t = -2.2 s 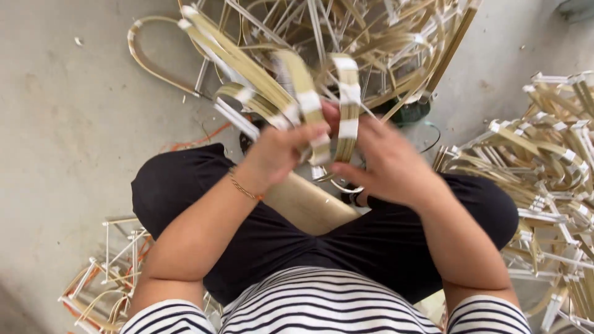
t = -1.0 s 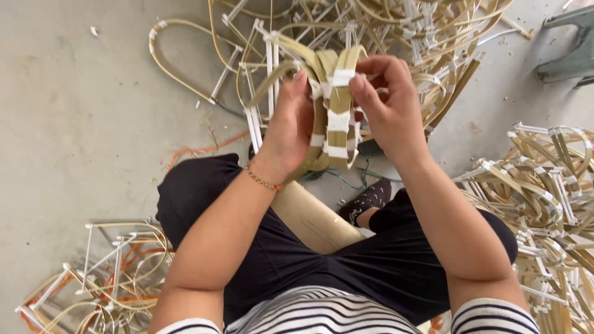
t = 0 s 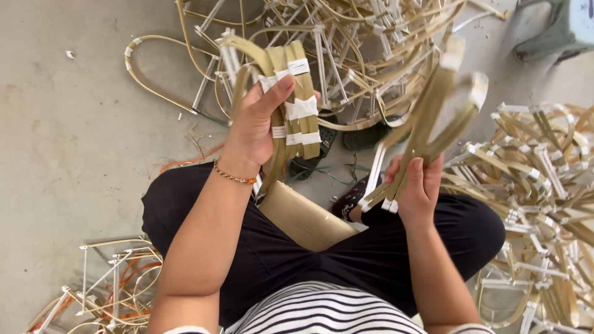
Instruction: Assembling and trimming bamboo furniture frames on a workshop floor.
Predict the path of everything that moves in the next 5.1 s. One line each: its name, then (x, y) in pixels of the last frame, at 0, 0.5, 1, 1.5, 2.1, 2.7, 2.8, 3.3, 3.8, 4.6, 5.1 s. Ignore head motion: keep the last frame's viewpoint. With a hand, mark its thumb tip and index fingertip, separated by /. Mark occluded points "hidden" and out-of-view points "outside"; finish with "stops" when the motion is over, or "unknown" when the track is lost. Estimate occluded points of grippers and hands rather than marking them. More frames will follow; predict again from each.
bundle of taped bamboo frames: (277, 100) (291, 107) (272, 107) (264, 97) (347, 160) (327, 140) (319, 147) (325, 106) outside outside outside
U-shaped bamboo frame with white tape: (304, 100) (338, 117) hidden hidden hidden hidden hidden hidden hidden hidden hidden
small stack of U-shaped bamboo frames: (429, 125) (389, 125) (314, 125) (295, 116) (367, 177) (357, 176) (357, 167) (358, 107) hidden hidden hidden
green tying strap: (339, 169) (339, 169) (339, 169) (339, 169) (357, 165) (374, 161) (331, 146) outside outside outside outside
left hand: (285, 81)/(293, 70) (244, 114)/(356, 76) (217, 63)/(290, 81) (221, 68)/(288, 61) (345, 159)/(319, 152) (340, 168)/(345, 139) (367, 207)/(376, 182) outside unknown
right hand: (413, 157)/(413, 143) (383, 150)/(356, 143) (449, 113)/(422, 121) (370, 108)/(366, 94) (371, 174)/(376, 169) (432, 185)/(422, 173) (401, 206)/(386, 193) (367, 158)/(376, 129) (367, 151)/(371, 127) (365, 156)/(369, 136) (373, 174)/(377, 153)

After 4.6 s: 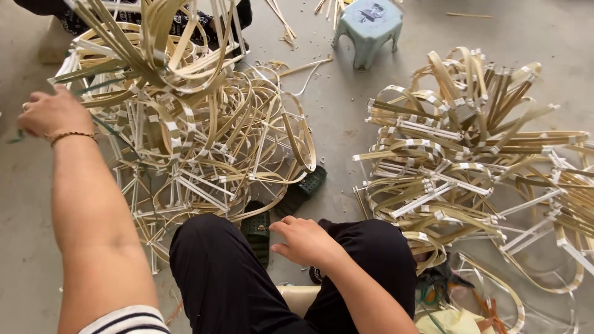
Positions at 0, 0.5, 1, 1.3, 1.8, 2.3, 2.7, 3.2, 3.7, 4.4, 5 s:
bundle of taped bamboo frames: (107, 70) (132, 79) (157, 53) (157, 53) (157, 53) (157, 53) (157, 53) (157, 53) (157, 53) hidden hidden
green tying strap: (93, 107) (188, 85) (165, 72) stops
U-shaped bamboo frame with white crossbar: hidden hidden hidden hidden (423, 225) (413, 231) (469, 216) (384, 212) (361, 167) (397, 174) (382, 183)
left hand: (80, 97)/(61, 90) (175, 72)/(171, 80) (218, 96)/(217, 72) (220, 217)/(222, 217) (165, 204)/(171, 217) (148, 219)/(152, 233) (261, 244)/(259, 238) (312, 192)/(322, 214) (312, 180)/(316, 166) (336, 185)/(342, 178) (318, 201)/(320, 186)
right hand: (275, 250)/(272, 228) (284, 263)/(281, 240) (285, 262)/(285, 240) (333, 229)/(330, 209) (463, 222)/(463, 219) (411, 211)/(418, 201) (496, 241)/(481, 237) (442, 251)/(442, 225) (419, 206)/(407, 211) (394, 244)/(395, 232) (392, 229)/(398, 207)

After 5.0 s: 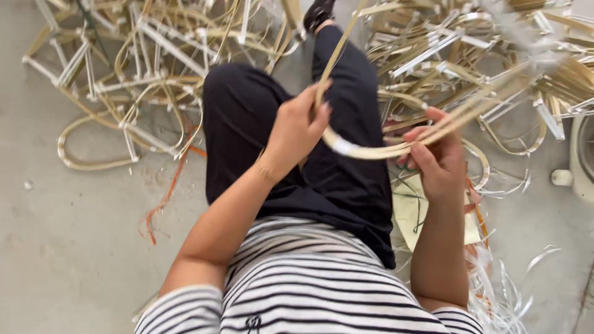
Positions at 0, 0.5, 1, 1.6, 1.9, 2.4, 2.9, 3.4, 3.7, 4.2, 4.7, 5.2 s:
U-shaped bamboo frame with white crossbar: (418, 83) (390, 122) (384, 122) (364, 105) (351, 95) (359, 85) (337, 85) (66, 197) (142, 303) hidden hidden hidden
U-shaped bamboo frame with white crossbar: hidden hidden hidden (407, 140) (407, 140) (407, 140) (407, 140) hidden hidden hidden (407, 142) (456, 150)
left hand: (326, 109)/(329, 90) (325, 125)/(325, 107) (329, 131)/(325, 111) (335, 149)/(334, 151) (322, 128)/(320, 141) (332, 109)/(334, 120) (314, 106)/(319, 117) (108, 195)/(105, 187) (172, 257)/(148, 266) (236, 163)/(216, 145) (255, 147)/(228, 120) (383, 148)/(370, 102)
right hand: (416, 144)/(427, 117) (438, 140)/(417, 123) (431, 135)/(418, 136) (450, 174)/(446, 170) (448, 186)/(444, 184) (407, 182)/(405, 182) (392, 172)/(390, 171) (466, 126)/(481, 124) (442, 139)/(456, 136) (399, 156)/(403, 150) (395, 160)/(403, 160) (573, 193)/(508, 195)

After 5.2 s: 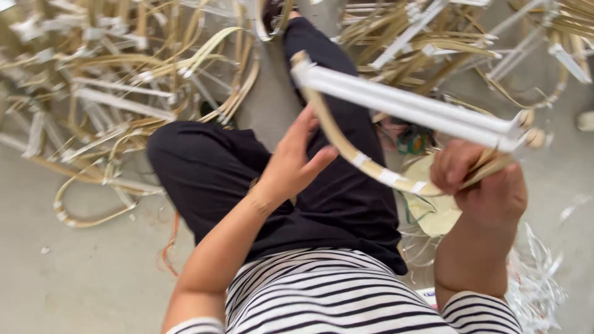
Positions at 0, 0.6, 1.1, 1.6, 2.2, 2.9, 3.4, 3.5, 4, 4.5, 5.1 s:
U-shaped bamboo frame with white crossbar: (408, 135) (372, 126) (405, 156) (336, 153) (333, 158) (226, 211) (254, 205) (257, 209) (270, 224) (272, 255) (286, 262)
red-handled pruning shears: (367, 149) (367, 149) (367, 149) (367, 149) (367, 149) (367, 149) (380, 145) (388, 151) (403, 184) (407, 174) (415, 175)
left hand: (329, 150)/(307, 104) (276, 145)/(277, 123) (320, 203)/(307, 170) (271, 173)/(266, 151) (258, 158)/(260, 143) (267, 153)/(275, 158) (287, 155)/(294, 154) (288, 156)/(295, 153) (297, 160)/(306, 157) (300, 173)/(314, 163) (310, 180)/(321, 172)
right hand: (519, 172)/(460, 180) (430, 171)/(415, 158) (426, 148)/(404, 121) (388, 163)/(373, 149) (368, 191)/(357, 179) (397, 179)/(405, 172) (384, 161)/(399, 148) (388, 163)/(406, 149) (419, 186)/(424, 171) (404, 204)/(395, 180) (367, 226)/(367, 209)

